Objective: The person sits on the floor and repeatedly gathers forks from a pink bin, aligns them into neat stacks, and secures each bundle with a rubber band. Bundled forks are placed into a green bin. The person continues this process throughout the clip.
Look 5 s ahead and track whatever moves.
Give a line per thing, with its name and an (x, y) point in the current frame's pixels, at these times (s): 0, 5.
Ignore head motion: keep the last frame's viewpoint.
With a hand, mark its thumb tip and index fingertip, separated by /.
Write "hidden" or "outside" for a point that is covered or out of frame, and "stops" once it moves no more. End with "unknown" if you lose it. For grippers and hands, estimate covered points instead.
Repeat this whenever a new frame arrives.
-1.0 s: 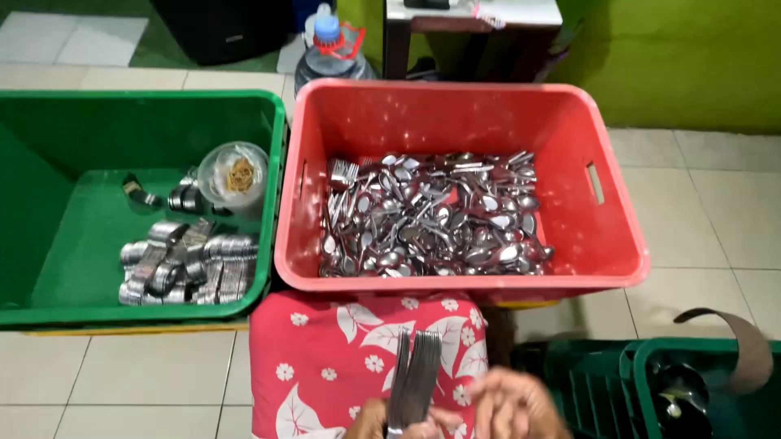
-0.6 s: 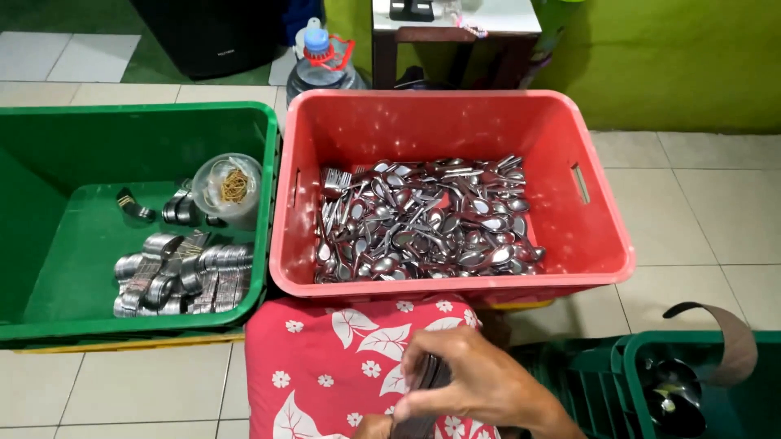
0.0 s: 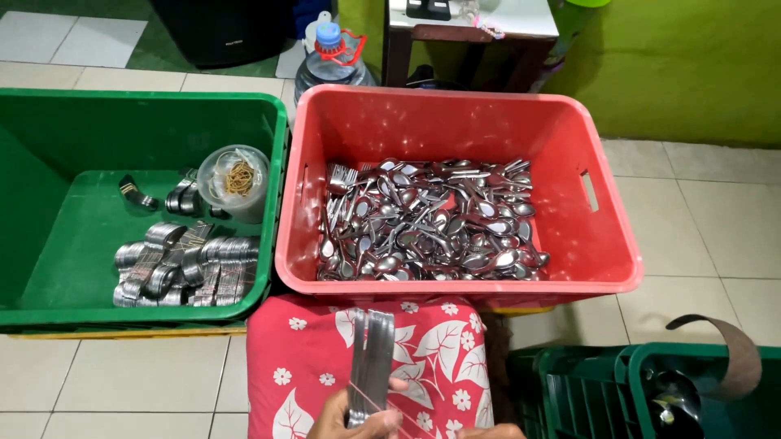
right hand: (402, 408)/(405, 403) (450, 377)/(430, 376)

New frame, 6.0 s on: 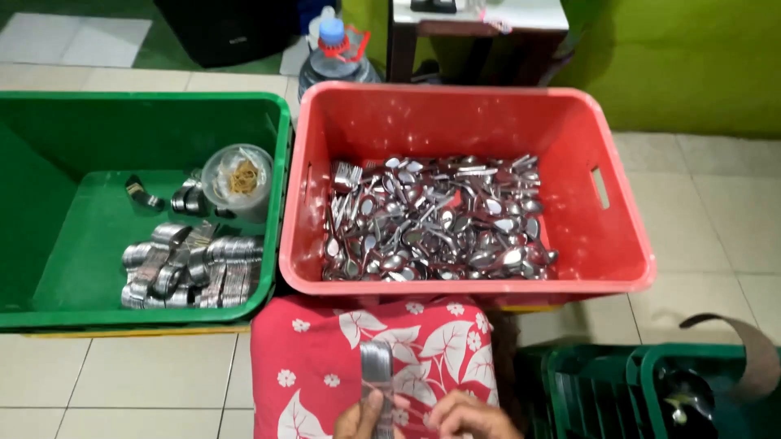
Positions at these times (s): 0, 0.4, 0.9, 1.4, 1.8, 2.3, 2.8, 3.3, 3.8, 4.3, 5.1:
banded bundle of steel cutlery: (377, 393) (402, 377) (393, 386) (408, 391) (407, 370) (401, 373) (402, 360) (390, 354) (400, 346) (391, 344) (404, 320)
pink rubber band: (403, 396) (435, 360) (427, 375) (426, 372) (426, 370) (422, 347) (431, 338) (420, 336) (421, 329) (407, 332) (420, 310)
left hand: (375, 392)/(404, 406) (396, 350)/(433, 388) (392, 381)/(415, 375) (421, 390)/(404, 377) (408, 362)/(422, 388) (400, 344)/(431, 361) (394, 331)/(432, 362) (384, 344)/(413, 337) (399, 355)/(405, 326) (390, 351)/(380, 340) (417, 328)/(386, 335)
right hand: outside (493, 371)/(477, 380) (455, 351)/(453, 359) (430, 366)/(426, 380) (437, 388)/(444, 400) (466, 382)/(463, 392) (479, 352)/(474, 362) (449, 324)/(449, 333) (436, 306)/(431, 315) (421, 305)/(420, 318) (439, 289)/(441, 302)

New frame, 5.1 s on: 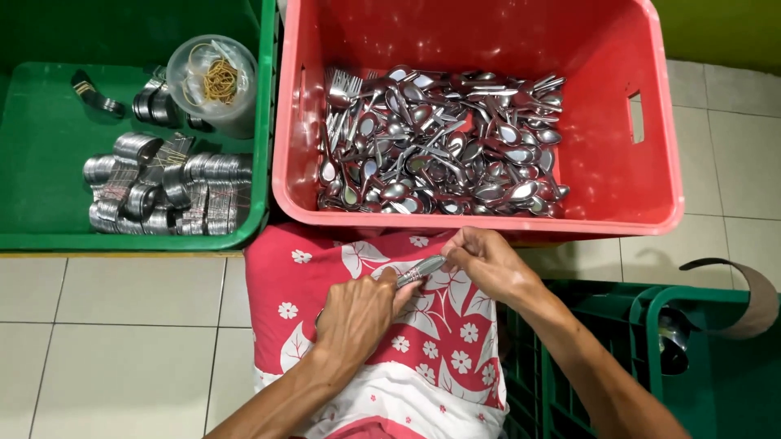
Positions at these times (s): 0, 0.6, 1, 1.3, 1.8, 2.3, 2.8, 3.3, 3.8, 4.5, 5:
banded bundle of steel cutlery: (403, 278) (404, 260) (406, 265) (402, 292) (407, 310) (424, 342) (384, 346) (307, 269) (180, 179) (182, 152) (195, 161)
pink rubber band: (421, 268) (422, 253) (421, 259) (420, 266) (419, 289) (431, 339) (382, 320) (332, 301) hidden hidden hidden
left hand: (417, 286)/(383, 293) (418, 267)/(392, 277) (419, 273)/(392, 284) (421, 294)/(417, 313) (433, 311)/(426, 328) (425, 378)/(427, 372) (371, 373)/(378, 297) (300, 236)/(320, 232) (196, 169)/(201, 183) (186, 161)/(167, 157) (315, 167)/(308, 161)
right hand: (442, 247)/(443, 260) (442, 235)/(439, 242) (425, 260)/(436, 253) (451, 247)/(438, 237) (437, 277)/(435, 278) (465, 326)/(428, 326) (399, 329)/(416, 325) (381, 299)/(392, 267) (515, 233)/(516, 228) (518, 224)/(517, 226) (469, 196)/(472, 201)

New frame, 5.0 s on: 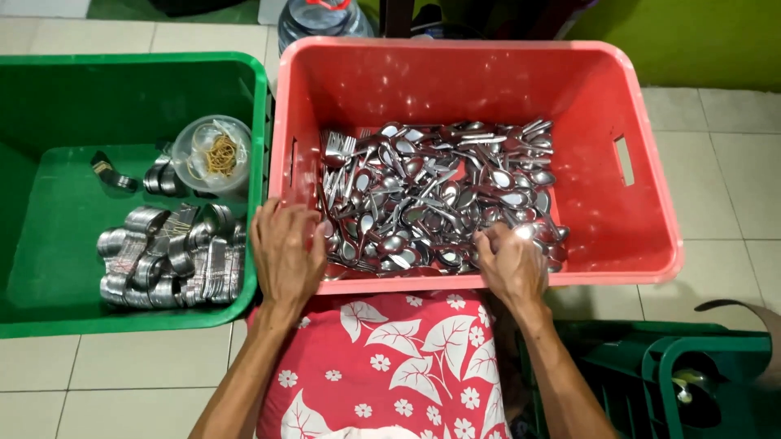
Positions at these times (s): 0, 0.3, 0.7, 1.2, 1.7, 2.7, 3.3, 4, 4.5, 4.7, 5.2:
stack of steel spoons: hidden hidden hidden hidden hidden hidden hidden (407, 175) (385, 132) (388, 138) (399, 147)
left hand: (323, 228)/(317, 221) (319, 224)/(314, 218) (318, 223)/(316, 223) (313, 222)/(313, 222) (310, 221)/(313, 222) (311, 218)/(313, 219) (330, 222)/(321, 212) (415, 185)/(401, 188) (385, 138)/(385, 140) (387, 143)/(387, 156) (402, 152)/(398, 157)
right hand: (477, 241)/(481, 245) (477, 239)/(481, 244) (477, 237)/(481, 243) (460, 238)/(461, 242) (366, 239)/(357, 233) (392, 221)/(393, 222) (429, 185)/(413, 174) (413, 151)/(410, 142) (410, 221)/(416, 219) (413, 206)/(411, 201) (419, 142)/(419, 147)

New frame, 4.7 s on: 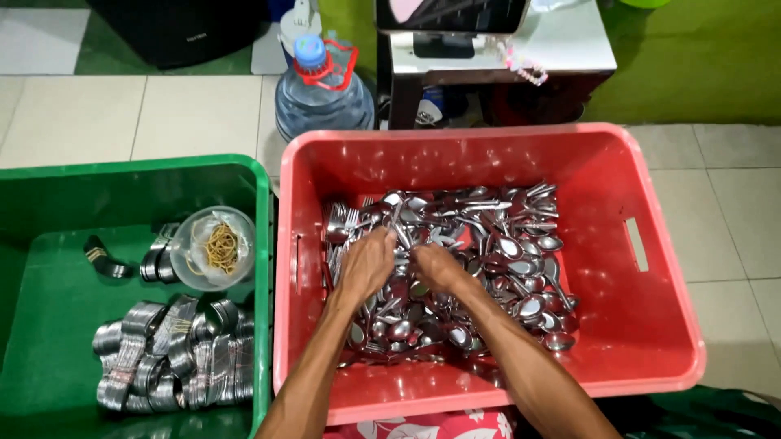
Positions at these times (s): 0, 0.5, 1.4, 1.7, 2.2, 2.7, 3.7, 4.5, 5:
stack of steel spoons: (393, 229) (406, 243) (380, 232) (404, 255) (387, 241) (382, 233) (353, 227) (408, 241) (378, 236)
left hand: (393, 238)/(393, 244) (409, 253)/(405, 250) (394, 240)/(396, 240) (407, 261)/(406, 256) (399, 244)/(399, 243) (394, 241)/(395, 237) (364, 216)/(370, 216) (406, 252)/(406, 243) (391, 231)/(396, 228)
right hand: (421, 281)/(418, 274) (426, 234)/(426, 238) (422, 314)/(422, 310) (429, 251)/(429, 255) (418, 246)/(420, 246) (417, 255)/(418, 252) (403, 262)/(402, 248) (430, 233)/(427, 244) (454, 206)/(451, 214)

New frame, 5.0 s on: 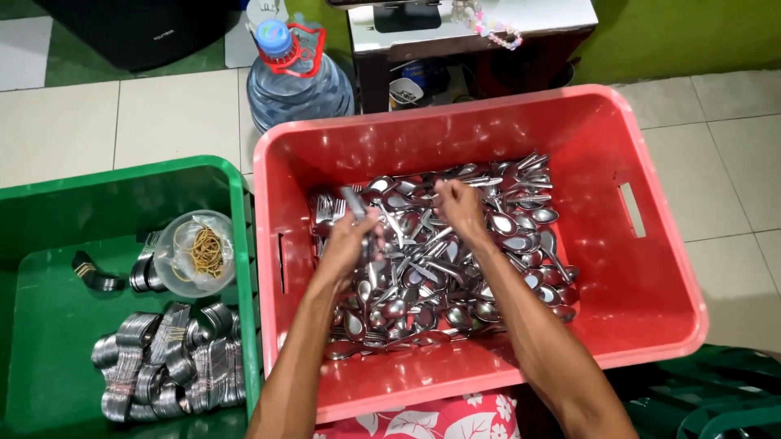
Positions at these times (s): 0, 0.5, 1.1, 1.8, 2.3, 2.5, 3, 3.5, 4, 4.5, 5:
stack of steel spoons: (361, 222) (351, 220) (400, 224) (406, 254) (395, 245) (399, 250) (401, 244) (371, 219) (367, 217) (363, 218) (357, 215)
left hand: (373, 216)/(379, 213) (359, 219)/(362, 210) (407, 245)/(401, 237) (413, 237)/(424, 242) (405, 233)/(405, 248) (418, 233)/(423, 241) (417, 260)/(419, 252) (382, 213)/(388, 213) (379, 213)/(382, 208) (366, 210)/(367, 212) (370, 208)/(377, 201)
right hand: (439, 184)/(437, 192) (428, 210)/(431, 209) (435, 218)/(428, 223) (401, 216)/(406, 216) (404, 221)/(400, 213) (402, 220)/(402, 213) (413, 218)/(413, 217) (508, 222)/(511, 219) (426, 221)/(427, 221) (389, 221)/(387, 236) (451, 181)/(448, 172)

